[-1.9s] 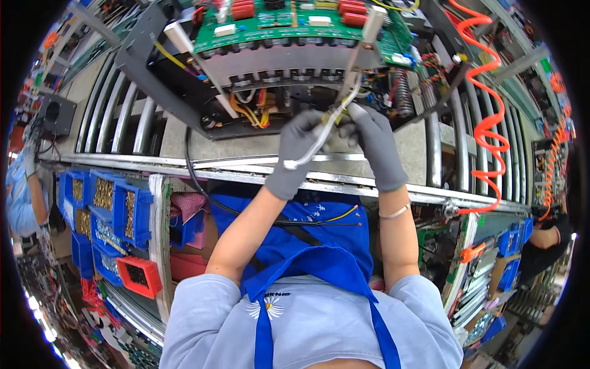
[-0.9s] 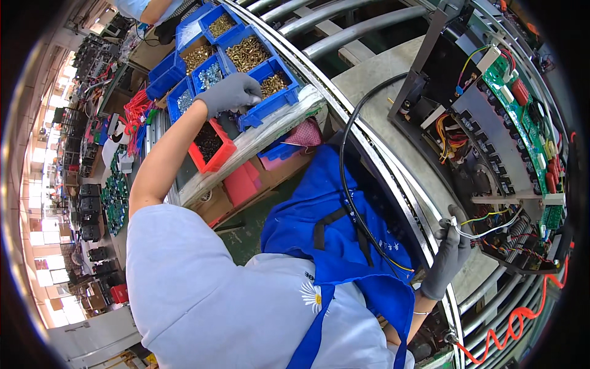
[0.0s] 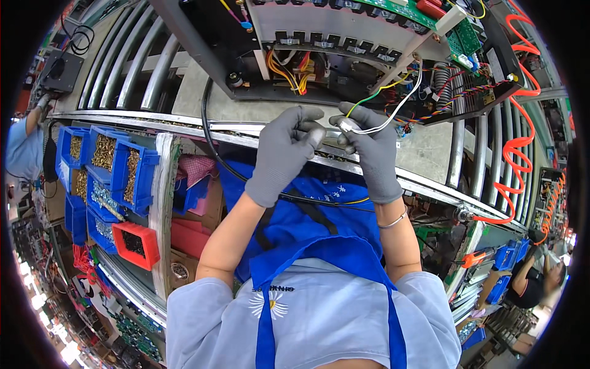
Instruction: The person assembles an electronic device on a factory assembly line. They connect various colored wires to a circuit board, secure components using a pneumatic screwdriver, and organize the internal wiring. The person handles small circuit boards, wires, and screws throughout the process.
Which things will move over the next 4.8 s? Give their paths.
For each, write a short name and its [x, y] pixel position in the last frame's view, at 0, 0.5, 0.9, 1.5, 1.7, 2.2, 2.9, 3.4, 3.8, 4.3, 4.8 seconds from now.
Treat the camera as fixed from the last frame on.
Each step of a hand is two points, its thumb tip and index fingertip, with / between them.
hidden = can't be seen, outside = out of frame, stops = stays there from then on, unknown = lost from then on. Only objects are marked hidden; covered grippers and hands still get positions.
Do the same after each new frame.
white wire with connector: [398, 108] [398, 110] [403, 113] [403, 112] [406, 113] [418, 98] stops
yellow-green ground wire: [373, 95] [377, 97] [380, 96] [379, 99] [380, 99] [394, 115] [387, 102] [385, 96] [400, 105] [373, 76] [370, 89]
small green circuit board: [403, 129] [403, 129] [403, 129] [403, 129] [403, 129] [416, 129] [430, 129] [425, 128] [419, 134] [422, 133] [438, 133]
left hand: [317, 132]/[316, 115] [330, 123]/[324, 105] [332, 127]/[326, 105] [331, 123]/[332, 109] [338, 127]/[341, 114] [373, 154]/[379, 156] [415, 120]/[419, 125] [416, 103]/[419, 110] [426, 116]/[422, 109] [358, 114]/[359, 127] [387, 134]/[386, 132]
right hand: [347, 129]/[341, 107] [342, 124]/[338, 110] [343, 121]/[340, 107] [345, 125]/[342, 111] [353, 132]/[350, 116] [405, 126]/[418, 128] [418, 126]/[427, 122] [433, 125]/[417, 112] [426, 126]/[417, 120] [430, 124]/[410, 116] [443, 130]/[436, 120]

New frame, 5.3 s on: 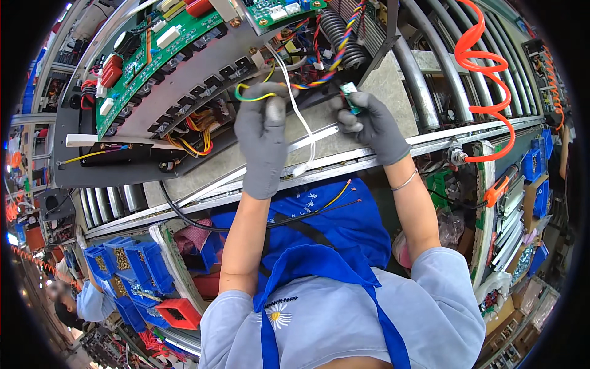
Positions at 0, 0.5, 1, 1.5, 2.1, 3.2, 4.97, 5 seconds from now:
white wire with connector: [297, 111] [349, 77] [286, 100] stops
yellow-green ground wire: [240, 91] [319, 82] [264, 101] [280, 103] [290, 104] [290, 106] [293, 67] [295, 66]
small green circuit board: [350, 98] [335, 94] [319, 90] [315, 90] [312, 87] [321, 98] [312, 74] [317, 74]
twisted multicolored wire bundle: [341, 51] [382, 44] [342, 56] [345, 62] [335, 62] [335, 63] [337, 46] [337, 46]
left hand: [279, 97]/[282, 89] [374, 107]/[377, 99] [293, 111]/[294, 102] [310, 107]/[309, 98] [310, 102]/[309, 99] [317, 109]/[308, 104] [318, 86]/[316, 70] [316, 85]/[314, 69]
right hand: [356, 92]/[343, 93] [326, 88]/[317, 89] [324, 94]/[318, 94] [318, 94]/[316, 92] [314, 96]/[315, 92] [320, 96]/[322, 97] [329, 89]/[328, 79] [337, 107]/[334, 92]

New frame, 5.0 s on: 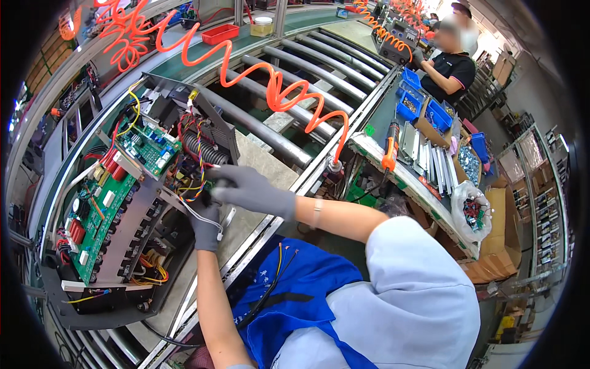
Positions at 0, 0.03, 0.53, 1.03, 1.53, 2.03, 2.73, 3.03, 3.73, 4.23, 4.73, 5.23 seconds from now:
small green circuit board: [206, 187] [209, 186] [212, 186] [211, 188] [212, 185] [212, 187] [213, 188] [213, 189] [212, 182] [221, 186] hidden hidden
pneumatic screwdriver with orange hose: [335, 170] [335, 170] [335, 164] [343, 178] [304, 223] [293, 228] [292, 225] [291, 224] [290, 224] [289, 225] [280, 233] [279, 232]
right hand: [217, 190]/[215, 184] [228, 199]/[223, 190] [349, 159]/[336, 170] [345, 160]/[340, 164] [312, 210]/[292, 219] [291, 225]/[275, 224] [288, 215]/[280, 228] [286, 213]/[285, 231] [280, 219]/[268, 222] [282, 227]/[269, 223] [274, 236]/[273, 228] [273, 240]/[267, 221]

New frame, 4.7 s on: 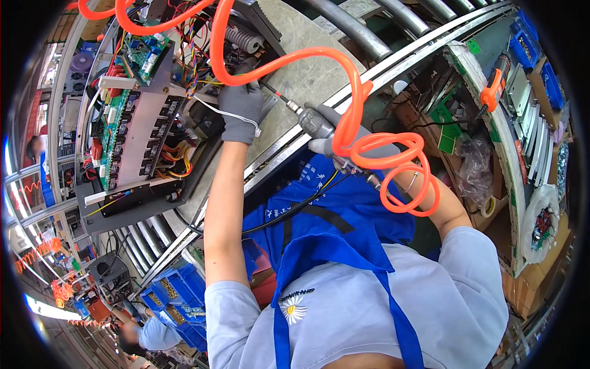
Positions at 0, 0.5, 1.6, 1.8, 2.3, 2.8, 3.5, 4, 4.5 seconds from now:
yellow-green ground wire: [218, 84] [230, 79] [200, 103] stops
pneumatic screwdriver with orange hose: [327, 137] [327, 135] [322, 129] [305, 117] [245, 133] stops
long silver metal rail: [266, 108] [266, 108] [241, 149] [235, 153] [276, 201] [104, 135] [90, 145] [106, 108] [100, 119]
left hand: [256, 76]/[249, 76] [257, 75]/[252, 68] [231, 159]/[229, 155] [217, 177]/[212, 172] [238, 231]/[249, 224] [68, 210]/[53, 212] [87, 226]/[71, 222] [94, 201]/[91, 186] [93, 200]/[90, 187]
right hand: [316, 141]/[322, 127] [313, 145]/[318, 117] [333, 79]/[300, 124] [326, 69]/[288, 107] [268, 151]/[251, 136] outside/[183, 3] [100, 60]/[104, 69] [96, 78]/[124, 90] [96, 104]/[122, 111]

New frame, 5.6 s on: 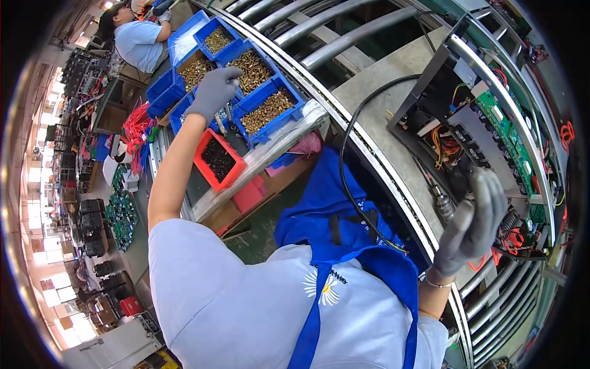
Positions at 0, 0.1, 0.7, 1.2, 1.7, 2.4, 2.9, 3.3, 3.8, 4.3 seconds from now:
long silver metal rail: [521, 125] [521, 125] [521, 125] [521, 125] [521, 125] [524, 136] [525, 135] [524, 134] [532, 150] [535, 148]
small brass screw: hidden hidden hidden [242, 61] [425, 150] [486, 94] [483, 81] [486, 76] hidden hidden
small brass screw: hidden hidden hidden hidden hidden hidden hidden hidden [391, 179] [472, 185]
left hand: [237, 83]/[240, 71] [249, 80]/[253, 66] [240, 65]/[244, 64] [236, 56]/[243, 56] [416, 143]/[429, 144] [375, 152]/[385, 150] [373, 152]/[382, 156] [373, 154]/[381, 160] [389, 166]/[397, 166] [465, 180]/[468, 183]
right hand: [469, 202]/[478, 175] [458, 199]/[467, 173] [465, 216]/[474, 192] [458, 205]/[464, 185] [434, 161]/[431, 143] [483, 102]/[496, 86] [484, 86]/[501, 76] [488, 90]/[500, 81] [485, 84]/[496, 70] [463, 208]/[482, 196]

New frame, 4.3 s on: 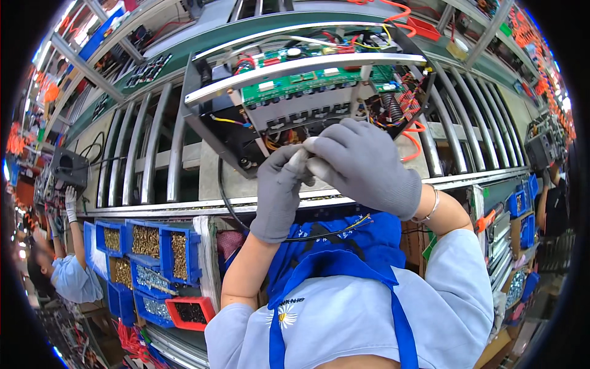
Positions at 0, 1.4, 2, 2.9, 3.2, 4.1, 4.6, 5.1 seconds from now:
pneumatic screwdriver with orange hose: [348, 166] [348, 166] [348, 166] [348, 166] [348, 166] [357, 171] [434, 194] [407, 150]
long silver metal rail: [304, 64] [323, 61] [333, 63] [337, 61] [310, 65] [299, 60] stops
small brass screw: [305, 148] [377, 68] hidden hidden hidden hidden hidden hidden
left hand: [298, 152]/[308, 147] [362, 70]/[369, 53] [363, 73]/[376, 55] [367, 73]/[373, 56] [367, 72]/[373, 53] [348, 183]/[351, 162] [407, 211]/[404, 180] [201, 261]/[178, 254]
right hand: [316, 168]/[315, 146] [380, 79]/[385, 70] [373, 80]/[377, 66] [371, 74]/[383, 60] [369, 69]/[385, 51] [371, 208]/[365, 200] [419, 192]/[416, 166] [375, 159]/[370, 146]

